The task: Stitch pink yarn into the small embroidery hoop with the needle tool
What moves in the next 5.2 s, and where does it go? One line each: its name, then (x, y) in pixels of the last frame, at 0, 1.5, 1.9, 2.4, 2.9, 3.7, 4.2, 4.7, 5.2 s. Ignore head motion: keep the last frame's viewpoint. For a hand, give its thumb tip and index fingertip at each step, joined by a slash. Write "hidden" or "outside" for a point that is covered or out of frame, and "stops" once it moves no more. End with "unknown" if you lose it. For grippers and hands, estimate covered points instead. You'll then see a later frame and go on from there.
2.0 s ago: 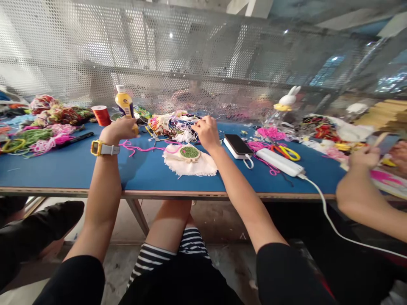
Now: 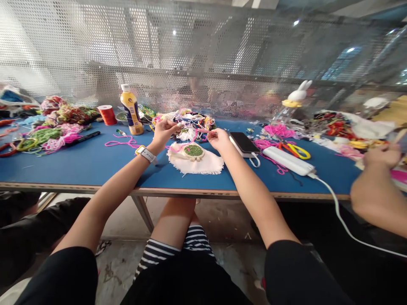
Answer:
left hand: (183, 124)/(174, 127) (178, 124)/(176, 128) (174, 123)/(172, 126) (176, 124)/(173, 128) (181, 126)/(177, 131) (184, 124)/(180, 135) (183, 133)/(184, 134) (179, 133)/(184, 135) (178, 133)/(180, 136)

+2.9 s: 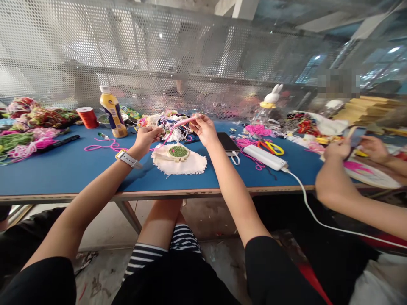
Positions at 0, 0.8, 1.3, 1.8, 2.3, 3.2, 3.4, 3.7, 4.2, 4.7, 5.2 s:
pink punch needle pen: (184, 121) (187, 124) (185, 123) (187, 124) (178, 126) (188, 127) stops
left hand: (163, 128)/(160, 133) (166, 126)/(163, 137) (167, 135)/(168, 136) (162, 135)/(168, 137) (162, 135)/(164, 138) (165, 138)/(168, 138) (166, 139)/(170, 139) (167, 138)/(170, 137) (164, 135)/(166, 135) (163, 135)/(166, 136) (164, 135)/(168, 138)
right hand: (193, 116)/(196, 118) (195, 120)/(196, 117) (193, 119)/(194, 117) (190, 118)/(191, 118) (187, 118)/(192, 124) (176, 124)/(174, 132) (178, 125)/(175, 133) (179, 125)/(176, 133) (179, 123)/(177, 129) (177, 126)/(176, 127) (178, 126)/(180, 125)

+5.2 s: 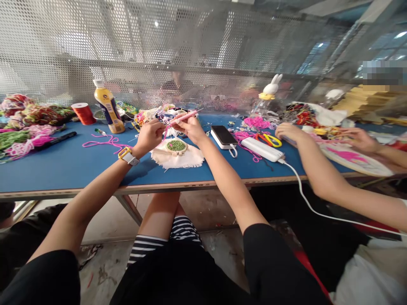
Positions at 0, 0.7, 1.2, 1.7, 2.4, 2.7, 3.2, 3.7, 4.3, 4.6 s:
pink punch needle pen: (184, 117) (182, 118) (181, 119) (183, 116) (192, 110) (192, 109) (192, 113) (191, 114) (182, 117) (192, 112)
left hand: (161, 129)/(165, 132) (166, 127)/(164, 129) (161, 125)/(165, 127) (159, 125)/(160, 125) (167, 128)/(165, 130) (163, 127)/(164, 126) (160, 124)/(165, 124) (159, 125)/(166, 125) (162, 126)/(165, 127) (161, 124)/(161, 121)
right hand: (175, 119)/(177, 118) (173, 120)/(174, 118) (175, 114)/(175, 121) (182, 111)/(180, 116) (181, 112)/(184, 112) (182, 111)/(183, 111) (183, 109)/(182, 116) (182, 109)/(182, 116) (173, 120)/(175, 118) (181, 114)/(183, 112)

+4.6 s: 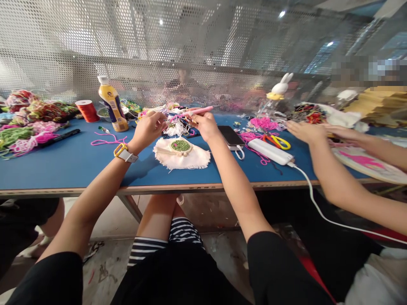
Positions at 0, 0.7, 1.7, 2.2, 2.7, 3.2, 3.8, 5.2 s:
pink punch needle pen: (199, 111) (200, 111) (219, 110) (238, 113) (221, 103) (221, 102) (210, 105) (211, 100)
long strand of pink yarn: (114, 141) (117, 141) (149, 142) (151, 143) (151, 143) (155, 144) (123, 140) (123, 141)
thin wire threader with white tab: (163, 109) (162, 110) (159, 111) (155, 111) (157, 111) (160, 110) (186, 110) (177, 110)
left hand: (166, 124)/(167, 120) (163, 121)/(167, 123) (160, 122)/(163, 125) (153, 118)/(157, 122) (152, 117)/(155, 120) (167, 129)/(165, 113) (184, 114)/(185, 105) (175, 117)/(181, 114)
right hand: (188, 113)/(189, 112) (188, 113)/(189, 112) (215, 102)/(213, 109) (235, 103)/(233, 112) (205, 108)/(215, 111) (198, 106)/(213, 112) (187, 111)/(202, 117) (189, 112)/(204, 114)

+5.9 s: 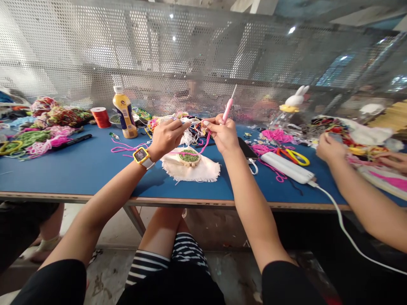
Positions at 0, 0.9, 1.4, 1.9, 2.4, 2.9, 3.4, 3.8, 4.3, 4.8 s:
pink punch needle pen: (227, 111) (217, 115) (216, 116) (214, 116) (229, 118) (216, 117) (206, 123) (208, 122) (222, 120) (214, 121)
thin wire threader with white tab: (188, 121) (187, 121) (186, 121) (186, 121) (187, 120) (187, 121) (186, 122) (176, 121) stops
left hand: (183, 128)/(191, 126) (180, 129)/(189, 128) (181, 130)/(188, 130) (181, 131)/(188, 132) (180, 128)/(187, 128) (181, 128)/(188, 126) (185, 131)/(189, 120) (182, 122)/(183, 133) (179, 129)/(176, 131) (174, 127)/(178, 128)
right hand: (204, 123)/(220, 125) (199, 124)/(212, 127) (199, 129)/(211, 128) (198, 131)/(208, 128) (230, 108)/(221, 117) (214, 108)/(206, 119) (204, 118)/(197, 124) (206, 114)/(199, 123) (224, 109)/(214, 119) (211, 117)/(208, 120)

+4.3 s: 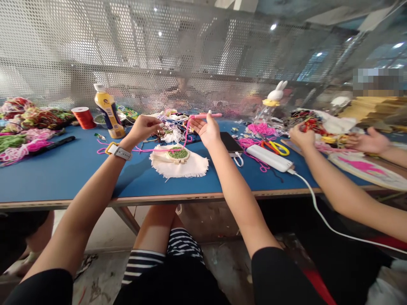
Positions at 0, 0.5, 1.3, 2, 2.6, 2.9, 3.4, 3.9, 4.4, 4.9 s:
pink punch needle pen: (207, 116) (200, 117) (202, 117) (202, 117) (199, 118) (198, 118) (197, 121) (197, 121) (198, 119) (201, 117)
left hand: (165, 126)/(163, 129) (160, 125)/(165, 126) (161, 128)/(164, 129) (166, 133)/(169, 132) (172, 131)/(170, 135) (172, 129)/(169, 133) (169, 131)/(170, 133) (168, 130)/(172, 134) (169, 129)/(171, 132) (172, 129)/(170, 133)
right hand: (208, 106)/(199, 116) (196, 113)/(194, 116) (195, 113)/(199, 118) (195, 115)/(199, 117) (192, 119)/(196, 115) (191, 116)/(194, 119) (191, 118)/(192, 121) (193, 118)/(191, 122) (191, 118)/(196, 118) (194, 115)/(197, 116)

